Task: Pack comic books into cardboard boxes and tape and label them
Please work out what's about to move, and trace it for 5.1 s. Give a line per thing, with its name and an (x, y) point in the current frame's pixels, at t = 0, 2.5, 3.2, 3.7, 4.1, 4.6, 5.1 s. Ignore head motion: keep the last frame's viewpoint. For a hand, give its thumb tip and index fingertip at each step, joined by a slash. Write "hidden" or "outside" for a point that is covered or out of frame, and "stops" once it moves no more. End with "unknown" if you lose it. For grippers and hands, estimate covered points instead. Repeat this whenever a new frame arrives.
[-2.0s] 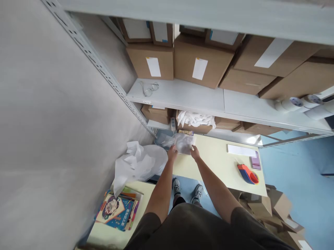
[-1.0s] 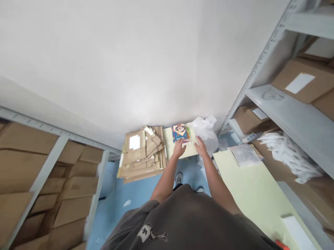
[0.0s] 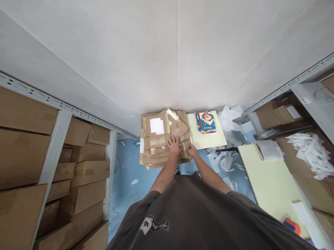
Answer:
large flattened cardboard box: (175, 153) (177, 151) (189, 152) (191, 151) (194, 152) (195, 155) (195, 155)
right hand: (187, 149)/(186, 148) (184, 151)/(184, 150) (199, 146)/(199, 146) (198, 145)/(198, 145) (202, 143)/(202, 143) (201, 143)/(200, 140) (195, 138)/(196, 138)

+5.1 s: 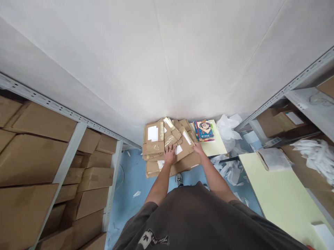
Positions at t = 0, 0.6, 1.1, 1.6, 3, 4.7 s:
small cardboard box with white label: (187, 139) (211, 127) (271, 138) (319, 175) (287, 183) (322, 197)
left hand: (175, 153)/(175, 146) (179, 155)/(178, 146) (225, 142)/(222, 136) (262, 162)/(260, 157) (268, 166)/(265, 163) (301, 175)/(302, 168)
right hand: (192, 145)/(193, 146) (227, 148)/(229, 147) (278, 170)/(277, 168) (330, 218)/(326, 217) (288, 208)/(289, 207) outside

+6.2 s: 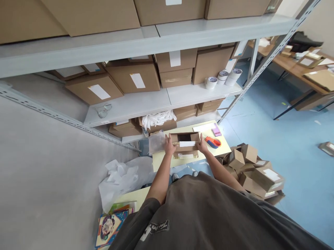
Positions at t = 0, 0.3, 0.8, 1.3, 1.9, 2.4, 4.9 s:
orange and blue tape dispenser: (212, 142) (212, 142) (212, 142) (210, 141) (212, 140) (199, 135) (196, 136)
left hand: (179, 145)/(170, 134) (177, 144)/(175, 140) (178, 140)/(171, 136) (179, 143)/(172, 140) (181, 142)/(174, 140) (181, 142)/(175, 139) (174, 142)/(174, 143)
right hand: (196, 143)/(201, 134) (196, 143)/(197, 136) (195, 140)/(194, 134) (214, 142)/(213, 138) (213, 143)/(212, 141) (202, 137)/(203, 137) (195, 136)/(199, 136)

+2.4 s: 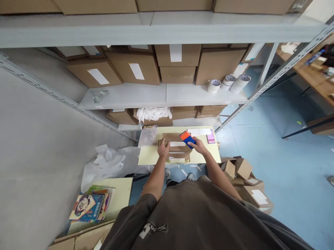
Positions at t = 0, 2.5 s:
left hand: (169, 142)/(164, 138) (163, 140)/(162, 141)

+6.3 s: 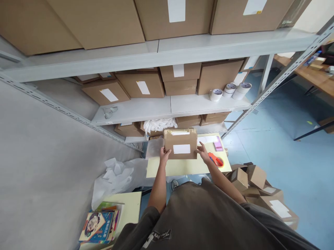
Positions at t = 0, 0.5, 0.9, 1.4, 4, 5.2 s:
comic books in white foam wrap: (154, 147) (154, 147) (154, 147) (154, 147) (146, 146) (171, 135)
small cardboard box with white label: (181, 144) (184, 145) (184, 145) (185, 148) (185, 153) (185, 153)
left hand: (170, 149)/(167, 145) (173, 155)/(165, 146) (175, 147)/(175, 148) (180, 163)/(174, 152) (150, 153)/(149, 151) (173, 144)/(171, 137)
right hand: (196, 153)/(194, 148) (201, 154)/(199, 147) (189, 145)/(185, 142) (195, 151)/(193, 145) (155, 151)/(157, 150) (184, 137)/(185, 134)

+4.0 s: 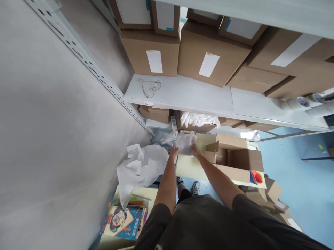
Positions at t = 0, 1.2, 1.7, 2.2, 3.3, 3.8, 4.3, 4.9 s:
comic books in white foam wrap: (185, 142) (295, 165) (301, 172) (302, 187) (302, 187) (302, 187) hidden hidden
small cardboard box with white label: (233, 157) (233, 157) (233, 157) (229, 157) (227, 154) (224, 151) (221, 154) (216, 152)
left hand: (181, 148)/(179, 145) (236, 155)/(227, 142) (246, 161)/(238, 157) (209, 156)/(203, 149) (216, 177)/(212, 156) unknown
right hand: (188, 147)/(188, 146) (253, 150)/(249, 145) (254, 148)/(249, 141) (239, 145)/(237, 139) (247, 181)/(238, 162) (241, 158)/(241, 153) (233, 159)/(240, 151) (243, 162)/(246, 154)

